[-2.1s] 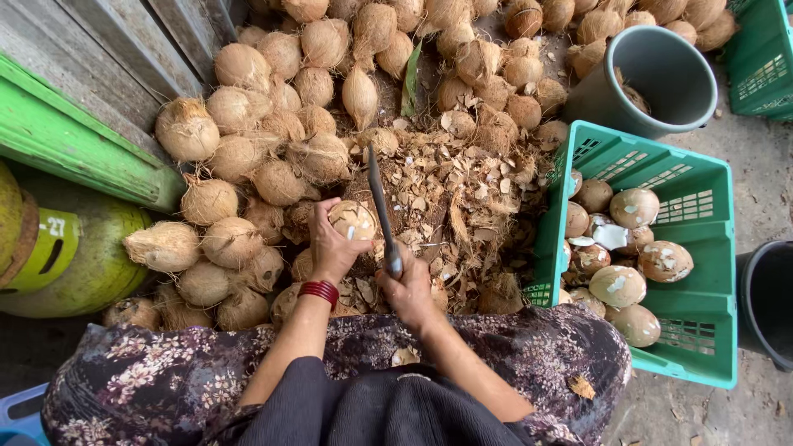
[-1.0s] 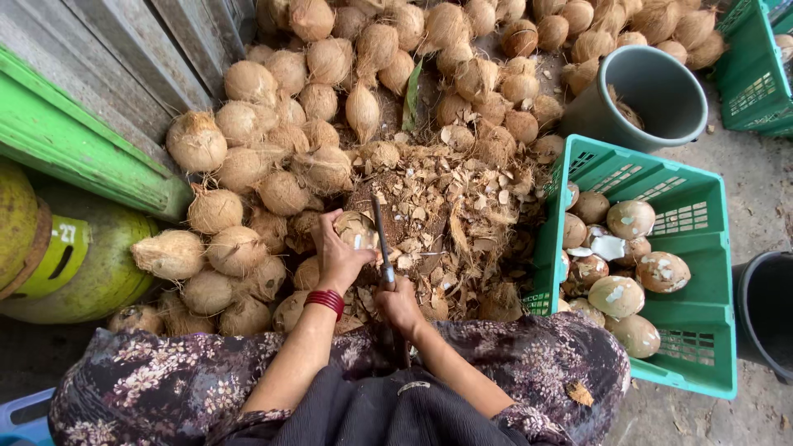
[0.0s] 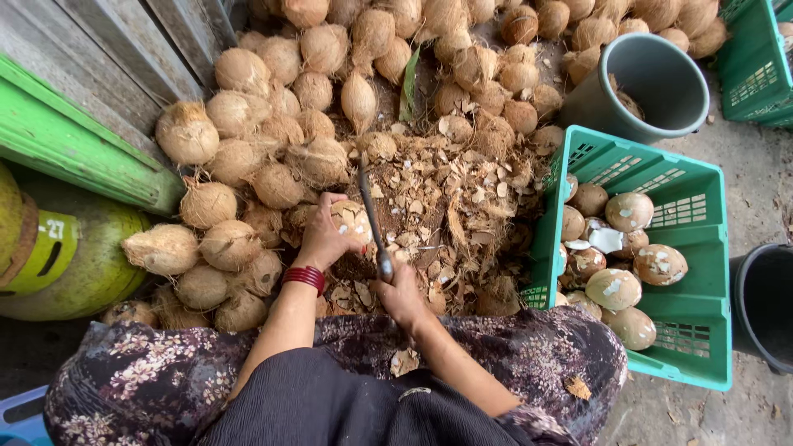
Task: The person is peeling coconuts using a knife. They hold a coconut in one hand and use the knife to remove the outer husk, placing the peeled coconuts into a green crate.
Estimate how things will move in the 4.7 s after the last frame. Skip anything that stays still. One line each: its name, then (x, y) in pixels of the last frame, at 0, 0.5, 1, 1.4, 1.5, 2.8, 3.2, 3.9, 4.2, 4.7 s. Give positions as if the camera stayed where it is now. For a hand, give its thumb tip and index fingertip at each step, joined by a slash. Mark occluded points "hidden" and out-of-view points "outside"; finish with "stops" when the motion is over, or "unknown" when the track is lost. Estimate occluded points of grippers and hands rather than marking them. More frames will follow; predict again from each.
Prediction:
long knife with wooden handle: (378, 242) (377, 259) (384, 253) (386, 242) (386, 241) (391, 249) (387, 257) (392, 256) (394, 253) (382, 253)
left hand: (364, 249)/(344, 200) (362, 252)/(341, 204) (358, 250)/(332, 203) (356, 251)/(339, 204) (358, 250)/(343, 203) (355, 220)/(315, 206) (359, 237)/(324, 205) (366, 257)/(349, 203) (366, 254)/(340, 205) (366, 252)/(346, 213)
right hand: (376, 283)/(382, 278) (372, 299)/(377, 291) (377, 285)/(381, 281) (383, 289)/(390, 284) (379, 283)/(388, 284) (379, 288)/(386, 286) (380, 298)/(386, 292) (385, 292)/(386, 279) stops

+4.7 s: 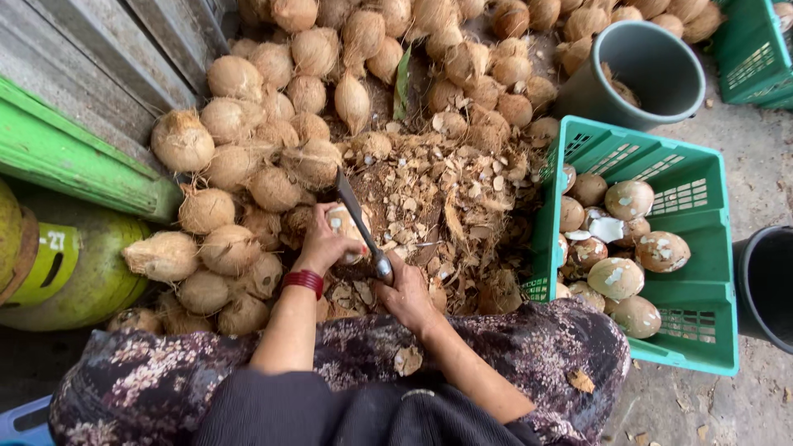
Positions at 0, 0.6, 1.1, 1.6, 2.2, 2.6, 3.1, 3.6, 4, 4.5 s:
long knife with wooden handle: (375, 251) (396, 258) (392, 248) (393, 258) (393, 247) (390, 261) (380, 256) (379, 261) (382, 263) (387, 255)
left hand: (360, 252)/(338, 213) (377, 255)/(343, 204) (361, 251)/(353, 201) (357, 253)/(350, 202) (355, 259)/(346, 207) (355, 262)/(340, 207) (360, 265)/(352, 212) (364, 250)/(332, 204) (372, 245)/(326, 196) (361, 251)/(337, 197)
right hand: (382, 288)/(380, 280) (380, 294)/(388, 286) (384, 286)/(388, 281) (383, 292)/(389, 286) (389, 280)/(394, 277) (374, 291)/(381, 289) (379, 288)/(377, 286) (365, 297)/(369, 293) (379, 299)/(380, 292) (378, 286)/(373, 273)

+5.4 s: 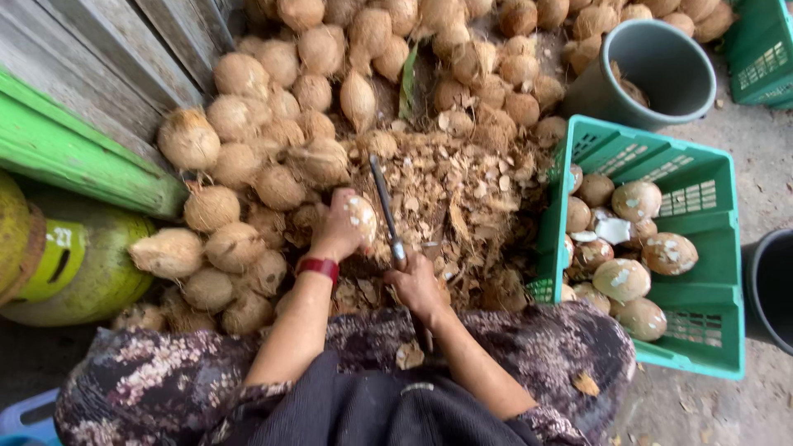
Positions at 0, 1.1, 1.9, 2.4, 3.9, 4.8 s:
long knife with wooden handle: (394, 240) (397, 245) (393, 266) (388, 254) (416, 231) (392, 240)
right hand: (392, 278)/(393, 272) (394, 288)/(401, 279) (387, 300)/(391, 295) (380, 290)/(385, 284) (392, 267)/(405, 274) (389, 283)/(395, 280)

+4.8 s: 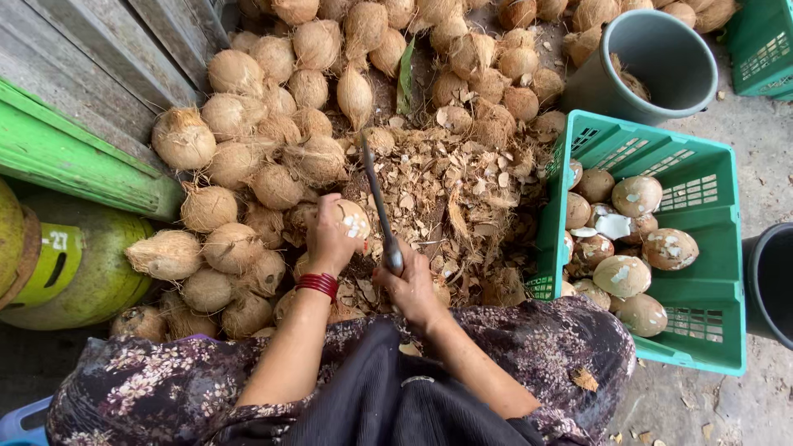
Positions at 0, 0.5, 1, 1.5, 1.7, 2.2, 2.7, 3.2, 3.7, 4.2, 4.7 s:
partly peeled coconut: (347, 223) (347, 223) (351, 222) (350, 221) (353, 223) (349, 233) (352, 234) (346, 248) (352, 250) (352, 257) (348, 256)
long knife with wooden handle: (388, 235) (399, 242) (387, 263) (383, 252) (385, 258) (398, 253) (395, 257) (391, 279) stops
left hand: (366, 245)/(338, 195) (365, 242)/(334, 199) (376, 244)/(341, 196) (361, 248)/(351, 198) (376, 252)/(352, 199) (363, 263)/(347, 209) (370, 267)/(352, 215) (367, 277)/(336, 224) (375, 275)/(346, 224) (371, 285)/(343, 234) (372, 284)/(338, 230)
right hand: (385, 279)/(392, 276) (396, 282)/(397, 277) (384, 301)/(388, 290) (384, 287)/(383, 281) (391, 299)/(381, 277) (391, 289)/(396, 285) (397, 291)/(399, 289) (382, 314)/(388, 313) (376, 321)/(382, 319) (392, 314)/(388, 310) (388, 315)/(388, 311)

